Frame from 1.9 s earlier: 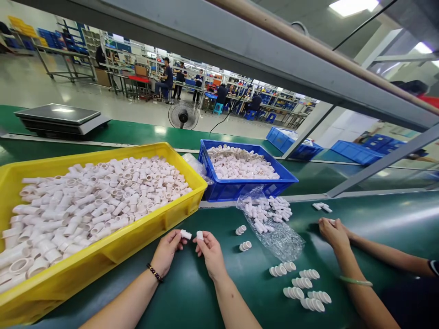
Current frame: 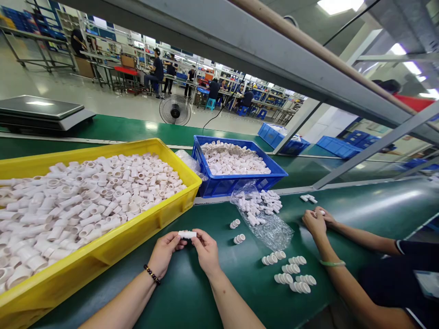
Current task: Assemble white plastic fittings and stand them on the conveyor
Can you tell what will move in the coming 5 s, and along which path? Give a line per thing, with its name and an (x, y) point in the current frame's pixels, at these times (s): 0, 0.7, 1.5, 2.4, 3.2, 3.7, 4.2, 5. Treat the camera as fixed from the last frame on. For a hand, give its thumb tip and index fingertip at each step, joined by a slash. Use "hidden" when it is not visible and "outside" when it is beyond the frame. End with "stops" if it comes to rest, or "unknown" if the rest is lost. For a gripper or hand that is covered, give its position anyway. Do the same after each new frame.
white plastic sleeve: (183, 235) (248, 234) (246, 239) stops
white threaded connector: (192, 235) (253, 232) (250, 236) stops
assembled white fitting: (300, 288) (300, 288) (300, 291) (235, 277) (217, 236) (224, 237) stops
assembled white fitting: (283, 279) (283, 279) (283, 279) (283, 279) (289, 288) (293, 295) (226, 279) (225, 257)
assembled white fitting: (291, 269) (291, 269) (291, 269) (291, 269) (293, 274) (291, 282) (232, 275) (244, 265)
left hand: (183, 235)/(186, 233) (183, 236)/(185, 231) (184, 241)/(184, 235) (198, 263)/(199, 254) (221, 240)/(219, 234) (220, 244)/(213, 226) (235, 285)/(235, 264) (226, 264)/(227, 249)
right hand: (194, 238)/(192, 232) (257, 235)/(254, 228) (310, 290)/(306, 280) (241, 287)/(243, 284) (299, 284)/(301, 270) (300, 289)/(297, 282) (235, 286)/(238, 282) (244, 272)/(248, 257)

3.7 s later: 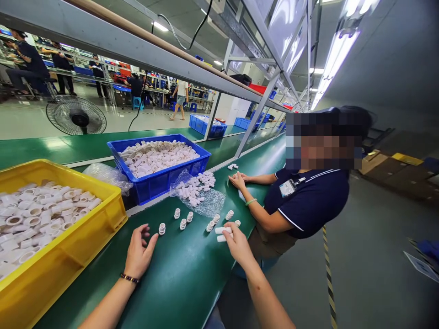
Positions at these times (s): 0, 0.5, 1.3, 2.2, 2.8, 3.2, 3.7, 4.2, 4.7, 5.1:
assembled white fitting: (162, 228) (162, 228) (162, 228) (169, 222) (174, 216) stops
assembled white fitting: (223, 239) (171, 262) (172, 244) (171, 229) (173, 223) stops
assembled white fitting: (222, 230) (178, 255) (190, 240) (190, 227) (187, 222) stops
assembled white fitting: hidden hidden (234, 229) (234, 229) (234, 229) (234, 229) (234, 229) (228, 229) (205, 225) (195, 221)
assembled white fitting: (211, 226) (211, 226) (211, 226) (211, 226) (211, 226) (211, 226) (211, 226) (211, 226) (206, 220) (197, 216)
assembled white fitting: (216, 219) (216, 219) (216, 219) (216, 219) (216, 219) (216, 219) (216, 219) (216, 219) (209, 215) (196, 212)
left hand: (159, 236)/(150, 225) (176, 262)/(176, 245) (173, 250)/(172, 236) (178, 230)/(163, 215) (180, 231)/(168, 210) (165, 253)/(154, 230) (154, 283)/(144, 256) (152, 285)/(143, 257) unknown
right hand: (224, 231)/(223, 228) (179, 262)/(182, 257) (190, 246)/(190, 232) (187, 232)/(197, 213) (184, 231)/(195, 211) (215, 255)/(215, 244) (226, 245)/(237, 235) (223, 231)/(227, 227) (203, 230)/(210, 213) (193, 227)/(202, 210)

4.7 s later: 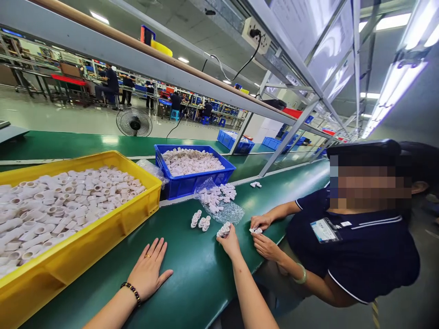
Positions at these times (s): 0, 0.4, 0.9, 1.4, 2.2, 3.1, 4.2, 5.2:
assembled white fitting: (222, 233) (214, 227) (213, 227) hidden hidden hidden hidden hidden
assembled white fitting: (224, 229) (215, 224) hidden hidden hidden hidden hidden hidden
assembled white fitting: (227, 226) (214, 219) hidden hidden hidden hidden hidden hidden
white plastic sleeve: hidden hidden hidden hidden hidden (149, 213) (149, 204) (151, 205)
white plastic sleeve: hidden hidden hidden hidden hidden (143, 224) (138, 216) (139, 218)
white plastic fitting: hidden hidden hidden hidden (213, 177) (159, 229) (163, 211) hidden
right hand: (220, 237)/(228, 224) (211, 233)/(221, 219) (218, 211)/(220, 207) (211, 198)/(208, 192) (209, 177)/(214, 174) (152, 211)/(150, 220) (170, 201)/(163, 203) (213, 196)/(215, 193)

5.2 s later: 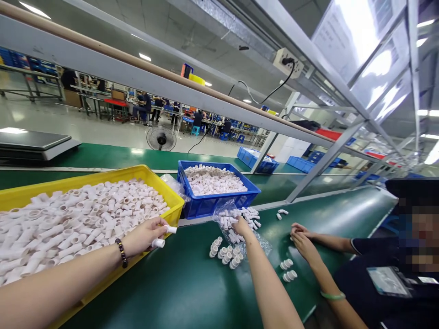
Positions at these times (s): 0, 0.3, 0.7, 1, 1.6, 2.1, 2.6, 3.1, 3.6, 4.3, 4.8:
white plastic sleeve: (171, 229) (171, 230) (171, 232) (170, 234) (170, 234) (170, 239) (174, 247) (172, 255) (200, 257) hidden hidden
white plastic sleeve: (158, 243) (159, 244) (158, 246) (157, 249) (156, 249) (155, 254) (158, 262) (156, 271) (157, 250) (170, 252) (175, 254)
white threaded connector: hidden hidden hidden hidden hidden (188, 239) (183, 253) (180, 259) (205, 256) hidden hidden
white threaded connector: hidden hidden hidden hidden hidden (194, 242) (192, 259) (188, 264) (208, 262) (204, 253) (184, 259)
left hand: (172, 226)/(167, 230) (173, 226)/(168, 231) (173, 228)/(169, 233) (173, 230)/(167, 236) (172, 232)/(166, 235) (173, 236)/(167, 238) (173, 245)/(170, 245) (172, 254)/(168, 256) (172, 232)/(167, 244) (171, 254)/(171, 250) (175, 249)/(170, 250)
right hand: (234, 223)/(236, 219) (227, 198)/(229, 193) (196, 187)/(199, 184) (196, 187)/(198, 186) (201, 180)/(200, 176) (181, 244)/(186, 234) (180, 256)/(178, 248) (175, 263)/(177, 261) (203, 257)/(202, 253) (201, 257)/(204, 239) (183, 262)/(181, 254)

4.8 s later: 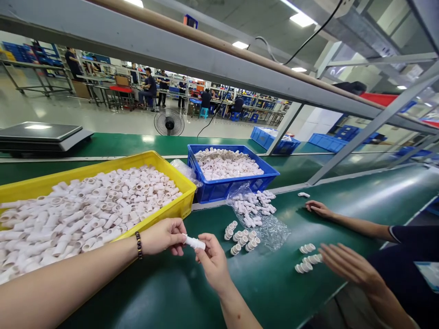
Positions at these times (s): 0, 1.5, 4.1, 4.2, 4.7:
white plastic sleeve: (190, 241) (245, 262) hidden hidden hidden
white threaded connector: (200, 245) (249, 258) hidden hidden hidden
left hand: (190, 237)/(185, 237) (185, 261)/(184, 255) (151, 208)/(150, 201) stops
right hand: (199, 248)/(197, 240) (249, 261)/(252, 256) (212, 167)/(212, 166) (211, 167)/(212, 167) (203, 166)/(203, 160)

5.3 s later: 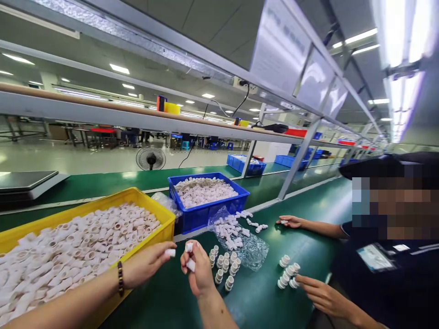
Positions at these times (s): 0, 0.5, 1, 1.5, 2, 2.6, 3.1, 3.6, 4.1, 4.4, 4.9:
white plastic sleeve: (170, 252) (173, 262) (173, 268) (238, 279) (240, 289) stops
white threaded connector: (189, 248) (184, 260) (181, 265) (245, 276) (243, 283) stops
white plastic sleeve: hidden hidden hidden (157, 276) (160, 267) (166, 259) (169, 257) (173, 261) (173, 259) (178, 254) (198, 275)
white threaded connector: (191, 265) (181, 276) (177, 282) (212, 280) (247, 278) (184, 260) (185, 263) (177, 271) (179, 265) (187, 254) hidden
left hand: (172, 252)/(177, 247) (173, 264)/(180, 249) (173, 273)/(180, 248) (153, 284)/(164, 282) (162, 274)/(169, 265) (171, 260)/(170, 264) (174, 254)/(168, 258) (177, 257)/(173, 270) (174, 260)/(171, 274) (173, 260)/(179, 258) (171, 252)/(171, 253)
right hand: (196, 242)/(189, 245) (182, 257)/(177, 259) (177, 263)/(173, 265) (237, 274)/(240, 278) (247, 271)/(244, 264) (191, 249)/(182, 256) (189, 256)/(185, 263) (180, 269)/(181, 270) (181, 261)/(180, 265) (188, 253)/(186, 253) (197, 280)/(199, 271)

